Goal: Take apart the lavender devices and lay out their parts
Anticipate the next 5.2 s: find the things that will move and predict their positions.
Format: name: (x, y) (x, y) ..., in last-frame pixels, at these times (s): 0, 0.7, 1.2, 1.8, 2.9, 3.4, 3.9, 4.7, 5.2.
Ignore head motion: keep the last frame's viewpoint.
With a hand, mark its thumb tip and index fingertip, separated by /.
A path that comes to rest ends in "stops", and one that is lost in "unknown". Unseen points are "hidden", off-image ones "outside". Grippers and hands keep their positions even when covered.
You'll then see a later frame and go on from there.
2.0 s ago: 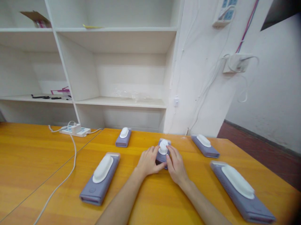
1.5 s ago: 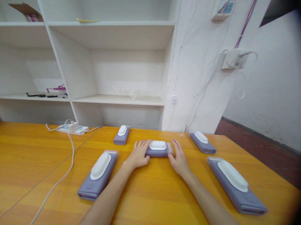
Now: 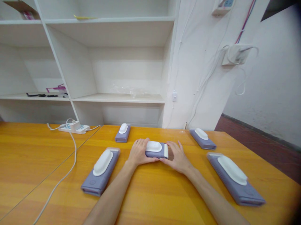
lavender dispenser body: (155, 151) (154, 150) (151, 145) (152, 146) (157, 154) (155, 156) (156, 155) (156, 153) (154, 154)
clear cap with white roller: (166, 151) (168, 149) (175, 148) (172, 155) (175, 148) stops
white oval mount: (153, 146) (153, 146) (149, 141) (150, 142) (157, 149) (155, 148) (156, 148) (156, 145) (153, 147)
left hand: (158, 159)/(151, 140) (158, 159)/(150, 140) (155, 152)/(144, 136) (156, 153)/(145, 136) (161, 162)/(156, 142) (158, 157)/(154, 140) (160, 159)/(157, 139) (161, 154)/(157, 138) (157, 146)/(152, 138)
right hand: (162, 159)/(165, 145) (163, 156)/(170, 148) (172, 148)/(178, 138) (169, 152)/(174, 141) (160, 164)/(162, 143) (150, 168)/(160, 143) (153, 165)/(163, 143) (156, 161)/(164, 142) (157, 163)/(162, 143)

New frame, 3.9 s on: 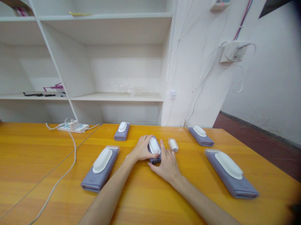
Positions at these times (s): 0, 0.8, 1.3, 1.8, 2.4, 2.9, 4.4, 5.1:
white oval mount: (154, 146) (154, 143) (152, 144) (151, 145) (152, 146) (152, 145) (154, 142) (143, 133)
left hand: (158, 156)/(156, 137) (159, 151)/(156, 135) (155, 143)/(151, 136) (157, 153)/(154, 140) (158, 148)/(155, 145) (158, 145)/(156, 145) (161, 146)/(158, 141) (149, 132)/(146, 131)
right hand: (152, 162)/(161, 140) (155, 158)/(162, 140) (155, 160)/(160, 140) (155, 159)/(160, 141) (155, 161)/(159, 141) (155, 161)/(159, 140) (157, 153)/(167, 137) (155, 155)/(164, 139)

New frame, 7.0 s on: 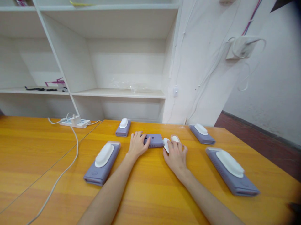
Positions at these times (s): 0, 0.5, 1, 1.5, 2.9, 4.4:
left hand: (150, 138)/(148, 135) (152, 141)/(150, 137) (151, 140)/(150, 137) (151, 140)/(150, 138) (151, 139)/(150, 138) (154, 145)/(149, 134)
right hand: (166, 148)/(167, 141) (166, 149)/(167, 140) (166, 148)/(167, 140) (165, 146)/(164, 140) stops

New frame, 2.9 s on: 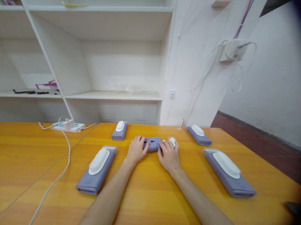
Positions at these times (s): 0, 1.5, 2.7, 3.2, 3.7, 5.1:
lavender dispenser body: (151, 144) (151, 143) (150, 143) (149, 136) (149, 146) (152, 139)
lavender end cap: hidden hidden (140, 142) (140, 143) (146, 157) (157, 150)
left hand: (148, 142)/(147, 140) (152, 148)/(146, 136) (148, 140)/(143, 135) (141, 133)/(143, 133) (150, 147)/(152, 143) (152, 145)/(152, 138)
right hand: (160, 148)/(158, 143) (162, 149)/(160, 143) (163, 149)/(162, 138) (155, 154)/(156, 144) (158, 145)/(155, 144) (154, 151)/(154, 146)

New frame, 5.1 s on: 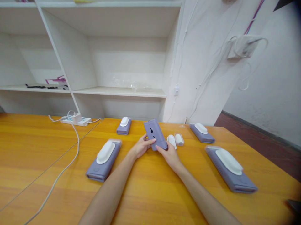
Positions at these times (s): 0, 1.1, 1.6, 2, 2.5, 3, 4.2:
lavender dispenser body: (155, 134) (159, 134) (160, 132) (160, 133) (159, 132) (160, 132) (151, 127)
left hand: (155, 140)/(156, 133) (159, 138)/(160, 134) (160, 136)/(161, 133) (159, 136)/(161, 137) (157, 136)/(160, 136) (157, 134)/(160, 134) (150, 131)/(150, 131)

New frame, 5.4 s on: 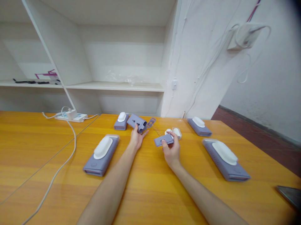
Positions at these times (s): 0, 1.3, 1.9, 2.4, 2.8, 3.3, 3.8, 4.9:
lavender dispenser body: (136, 123) (147, 130) stops
lavender end cap: (164, 140) (164, 134) (163, 135) (162, 137) (161, 137) (158, 139) (154, 141) (154, 146)
spring with lavender pusher plate: (152, 124) (167, 110) (174, 128) (148, 117) (142, 118) (149, 114) (140, 116) (163, 132)
left hand: (137, 123)/(140, 123) (147, 127)/(143, 126) (147, 127)/(143, 127) (159, 135)/(156, 128) (156, 129)/(150, 126) (155, 128)/(150, 122) (144, 126)/(143, 123) (156, 137)/(156, 130)
right hand: (163, 140)/(167, 133) (161, 136)/(164, 132) (160, 137)/(162, 133) (158, 138)/(161, 133) (157, 140)/(159, 134) (154, 141)/(160, 141) (153, 145)/(155, 134) (164, 137)/(164, 131)

